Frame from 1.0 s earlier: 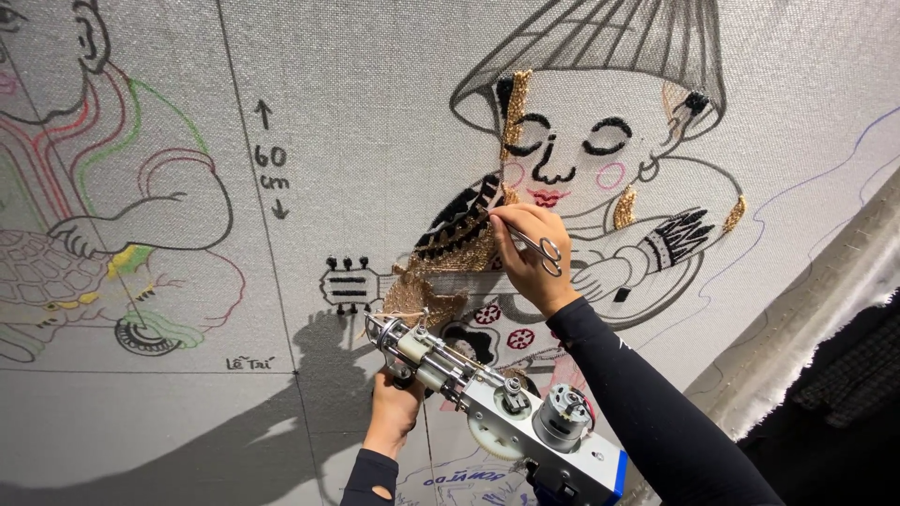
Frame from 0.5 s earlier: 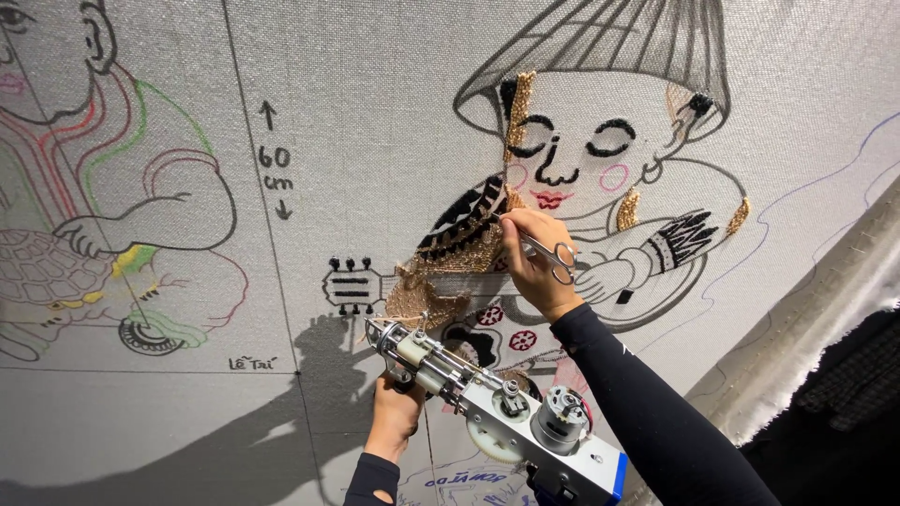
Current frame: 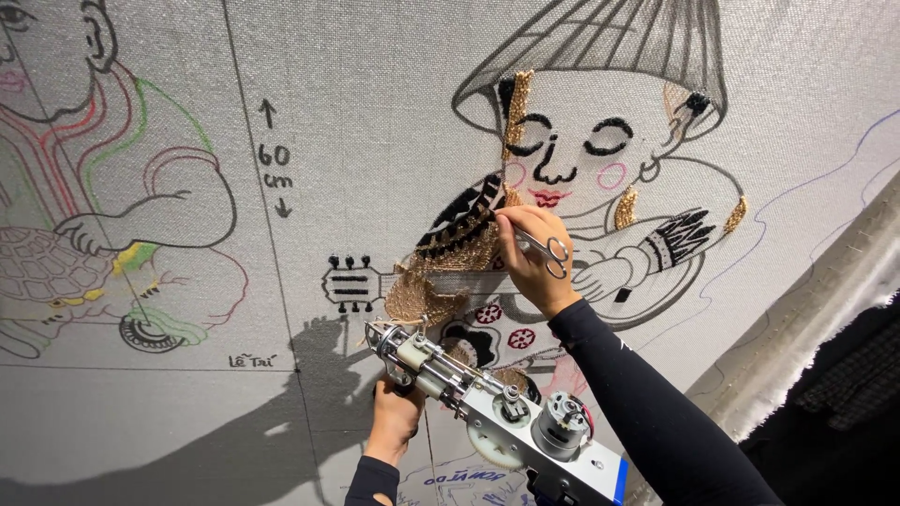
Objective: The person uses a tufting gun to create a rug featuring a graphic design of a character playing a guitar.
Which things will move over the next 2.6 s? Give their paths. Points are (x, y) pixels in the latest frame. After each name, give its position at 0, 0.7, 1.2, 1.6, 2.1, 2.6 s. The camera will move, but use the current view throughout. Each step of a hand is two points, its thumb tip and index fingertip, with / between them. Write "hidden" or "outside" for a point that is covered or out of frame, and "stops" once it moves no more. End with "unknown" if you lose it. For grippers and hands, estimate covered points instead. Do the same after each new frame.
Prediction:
silver and blue tufting gun: (503, 420) (476, 420) (437, 407) (421, 413) (391, 432) (412, 427)
small metal scissors: (541, 247) (546, 289) (596, 410) (569, 410) (553, 397) (547, 395)
left hand: (422, 384)/(426, 377) (399, 402)/(401, 396) (373, 399)/(370, 391) (372, 415)/(365, 408) (347, 431)/(345, 404) (374, 426)/(370, 398)
right hand: (499, 219)/(499, 212) (534, 299)/(534, 322) (597, 428)/(598, 424) (567, 424)/(569, 420) (551, 406)/(552, 402) (559, 392)/(562, 395)

